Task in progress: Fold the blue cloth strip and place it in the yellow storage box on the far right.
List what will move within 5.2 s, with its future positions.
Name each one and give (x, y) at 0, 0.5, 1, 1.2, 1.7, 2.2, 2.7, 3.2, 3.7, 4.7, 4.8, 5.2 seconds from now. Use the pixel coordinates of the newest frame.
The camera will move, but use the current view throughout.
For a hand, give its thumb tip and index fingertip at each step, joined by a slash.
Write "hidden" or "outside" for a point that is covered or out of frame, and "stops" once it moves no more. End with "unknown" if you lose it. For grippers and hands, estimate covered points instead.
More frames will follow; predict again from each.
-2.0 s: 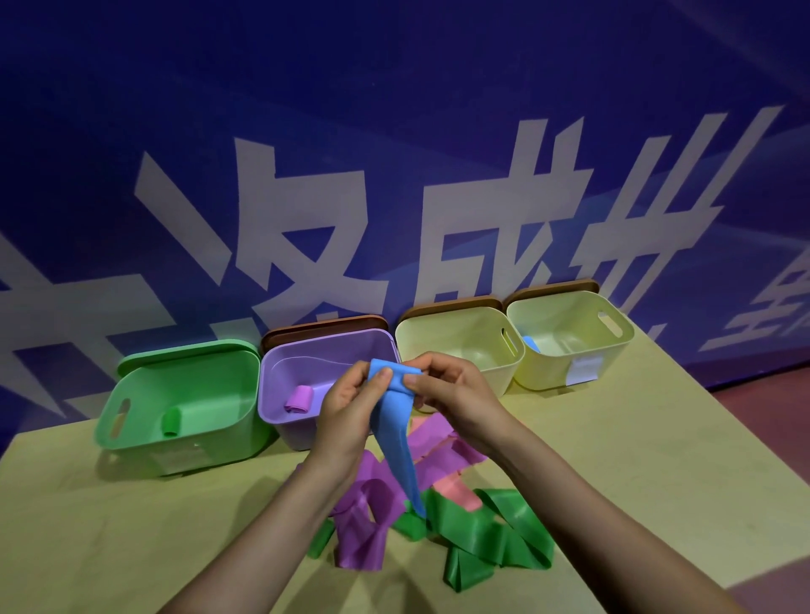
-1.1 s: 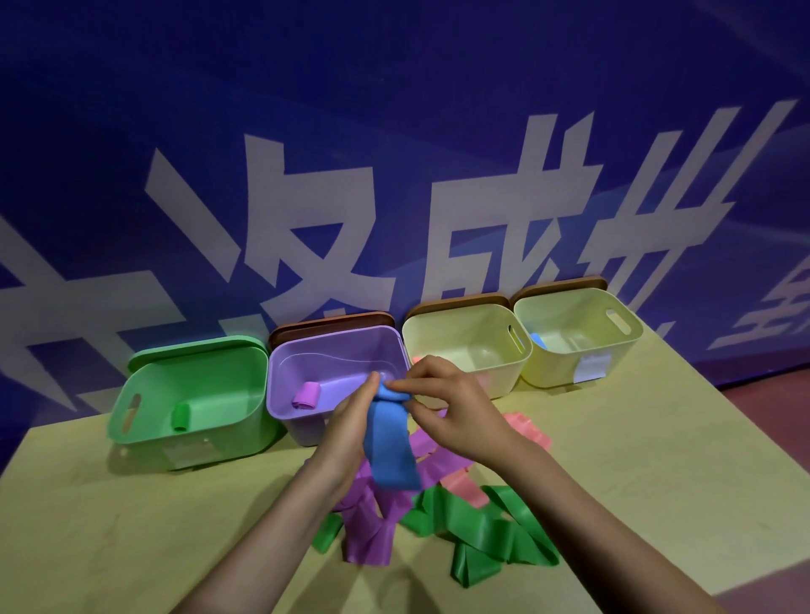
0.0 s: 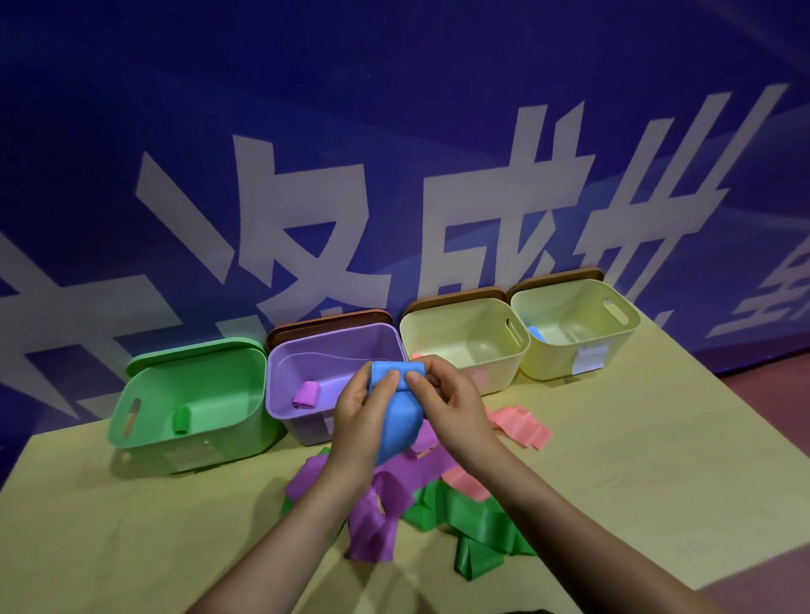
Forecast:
blue cloth strip: (399, 408) (405, 397) (416, 404) (424, 402) (424, 402) (435, 422) (424, 459) (534, 419) (597, 384) (668, 338) (670, 340) (666, 354)
left hand: (396, 369)/(404, 375) (401, 375)/(420, 391) (407, 361)/(424, 377) (421, 367)/(434, 375) (415, 363)/(430, 369) (423, 384)/(442, 394) (416, 442)/(427, 457) (517, 403)/(533, 413) (583, 382)/(599, 390) (655, 346)/(667, 334) (652, 349)/(670, 334) (639, 344)/(673, 333)
right hand: (406, 373)/(399, 380) (416, 358)/(404, 356) (434, 375)/(418, 356) (447, 378)/(427, 359) (429, 373)/(429, 378) (441, 396)/(436, 398) (436, 445)/(422, 420) (561, 409)/(539, 385) (611, 378)/(596, 382) (682, 339)/(675, 341) (684, 343)/(677, 342) (671, 360)/(665, 361)

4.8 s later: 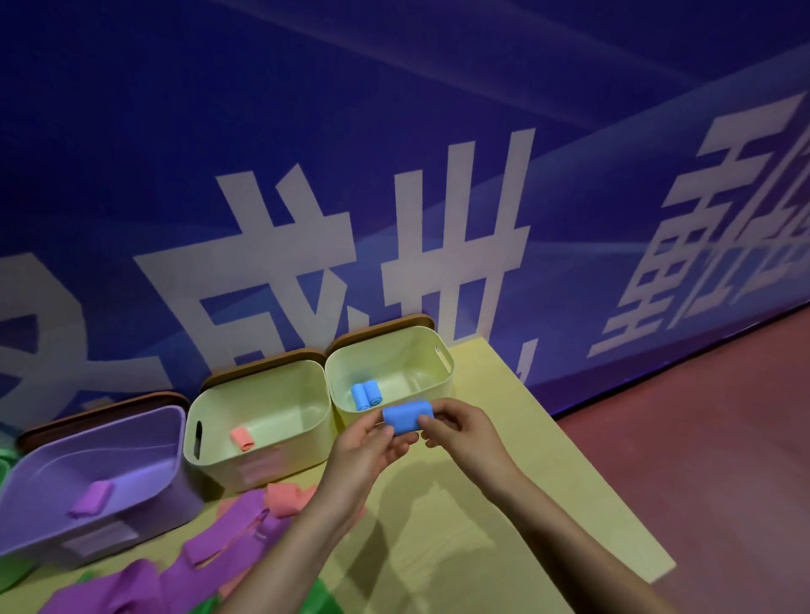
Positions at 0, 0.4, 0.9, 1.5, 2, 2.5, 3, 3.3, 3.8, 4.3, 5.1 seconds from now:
blue cloth strip: (406, 417) (408, 431) (408, 396) (406, 413) (388, 402) (382, 387) (397, 373) (388, 385) (379, 385) stops
left hand: (389, 428)/(405, 410) (385, 422)/(411, 407) (399, 402)/(403, 392) (397, 415)/(397, 414) (380, 403)/(384, 392) (374, 388)/(373, 376) (326, 371)/(315, 360) (325, 370)/(310, 353) stops
right hand: (421, 419)/(414, 418) (412, 439)/(407, 440) (410, 405)/(399, 402) (411, 409)/(406, 404) (392, 399)/(387, 394) (388, 387)/(379, 380) (406, 374)/(404, 374) (393, 381)/(395, 388) (386, 384)/(387, 389) (377, 387)/(378, 387) (388, 381)/(391, 384)

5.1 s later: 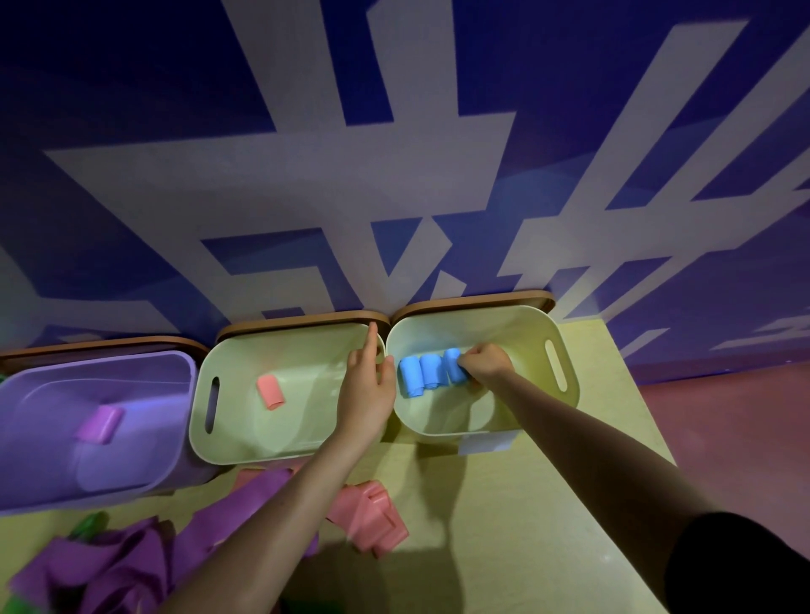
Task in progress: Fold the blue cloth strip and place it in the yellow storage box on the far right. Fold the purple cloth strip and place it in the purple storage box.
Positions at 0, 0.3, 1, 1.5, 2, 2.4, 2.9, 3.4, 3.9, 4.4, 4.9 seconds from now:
purple cloth strip: (95, 563) (95, 563) (95, 563) (95, 563) (95, 563) (95, 563) (95, 563) (95, 563) (118, 564) (116, 573) (1, 611)
left hand: (388, 352)/(369, 319) (388, 352)/(370, 319) (387, 352)/(370, 319) (387, 353)/(370, 319) (390, 349)/(373, 320) (368, 368)/(367, 353) (194, 575)/(214, 599) outside (47, 573)/(66, 548) outside outside
right hand: (464, 362)/(470, 373) (455, 368)/(467, 376) (447, 368)/(458, 373) (442, 357)/(459, 373) (456, 344)/(468, 361) (469, 349)/(465, 358) (311, 571)/outside (262, 591)/(276, 587) (142, 602)/(163, 581) outside outside

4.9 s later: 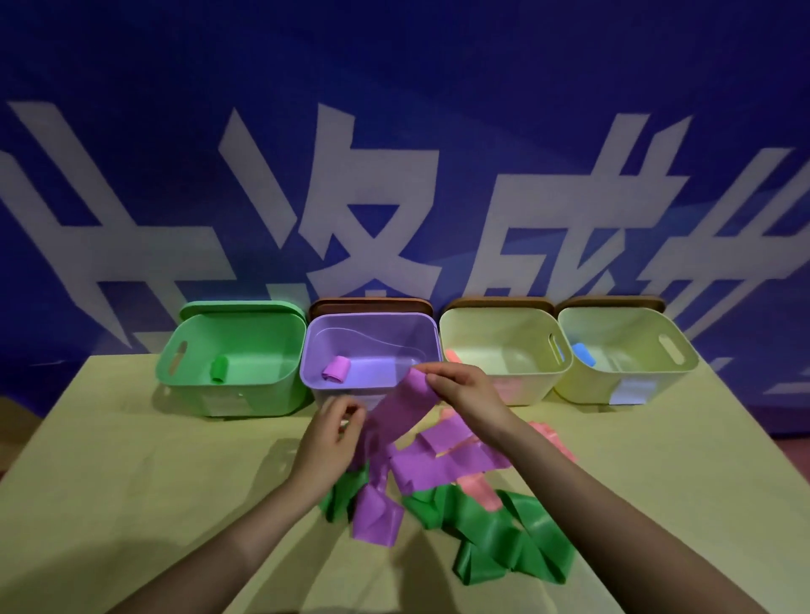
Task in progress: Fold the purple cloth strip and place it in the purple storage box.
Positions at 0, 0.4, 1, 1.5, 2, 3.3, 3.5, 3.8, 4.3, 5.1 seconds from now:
purple cloth strip: (399, 411) (422, 415) (399, 366) (360, 367) (386, 336) (379, 337) (377, 342) (371, 366) (387, 386) (407, 415)
left hand: (361, 412)/(365, 413) (406, 375)/(412, 392) (361, 311)/(372, 303) (269, 312)/(290, 291) (363, 302)/(403, 303) (347, 273)/(364, 256) (344, 280)/(359, 265) (305, 281)/(315, 268) (320, 292)/(334, 288) (409, 347)/(434, 346)
right hand: (426, 381)/(412, 369) (431, 358)/(436, 349) (396, 434)/(401, 434) (421, 432)/(428, 444) (408, 379)/(399, 357) (391, 374)/(401, 397) (390, 382)/(407, 402) (416, 425)/(429, 438) (446, 446)/(451, 463) (424, 369)/(427, 370)

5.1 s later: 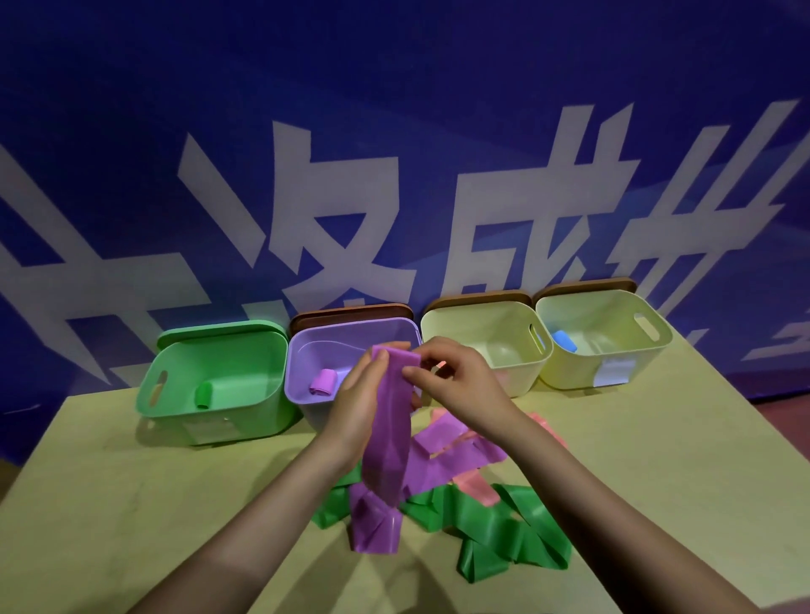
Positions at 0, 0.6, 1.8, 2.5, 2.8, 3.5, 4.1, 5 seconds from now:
purple cloth strip: (391, 418) (409, 419) (420, 409) (416, 406) (421, 406) (423, 409) (430, 391) (429, 400)
left hand: (385, 350)/(409, 347) (398, 361)/(414, 358) (401, 365)/(426, 357) (412, 360)/(425, 368) (412, 359)/(432, 361) (429, 351)/(441, 362) (423, 354)/(439, 354) (423, 353)/(441, 356)
right hand: (402, 370)/(404, 371) (428, 358)/(410, 349) (446, 359)/(425, 352) (435, 353)/(426, 355) (432, 356)/(428, 352) (435, 358)/(447, 365) (436, 357)/(447, 364) (458, 360)/(439, 348)

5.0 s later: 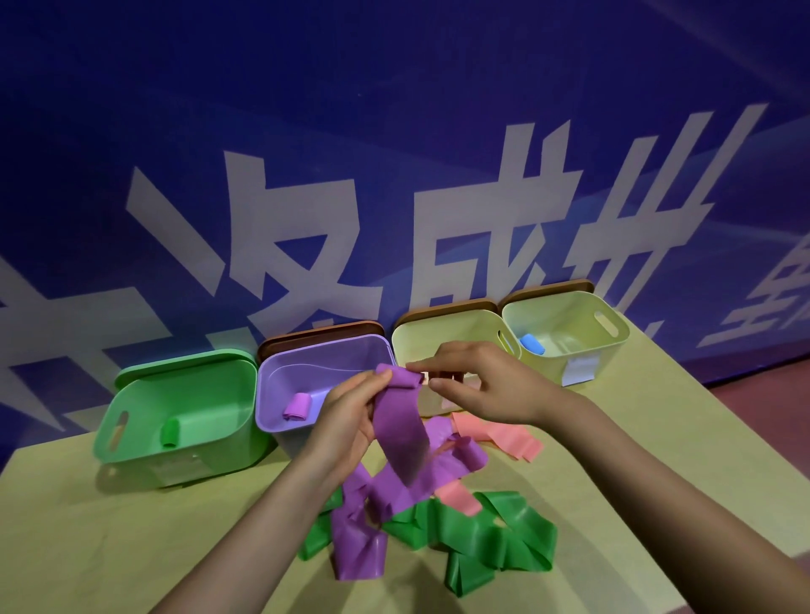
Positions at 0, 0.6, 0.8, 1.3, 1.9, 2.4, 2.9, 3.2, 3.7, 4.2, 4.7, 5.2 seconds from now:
purple cloth strip: (400, 418) (400, 416) (408, 417) (401, 406) (399, 422) (390, 413) (382, 425) (371, 419) (369, 437) (406, 459) (412, 488) (409, 503)
left hand: (391, 371)/(409, 372) (401, 369)/(405, 377) (399, 368)/(401, 382) (394, 378)/(407, 385) (383, 388)/(402, 389) (385, 382)/(396, 382) (375, 371)/(382, 375) (366, 378)/(382, 383) (369, 370)/(403, 390) (395, 405)/(417, 402) (397, 440)/(412, 448) (404, 445)/(423, 450)
right hand: (425, 376)/(406, 365) (408, 381)/(414, 380) (405, 380)/(415, 381) (403, 371)/(406, 370) (405, 393)/(394, 385) (397, 383)/(400, 395) (392, 372)/(394, 386) (384, 366)/(385, 375) (390, 390)/(381, 376) (426, 390)/(407, 400) (410, 443)/(415, 448) (416, 465)/(422, 467)

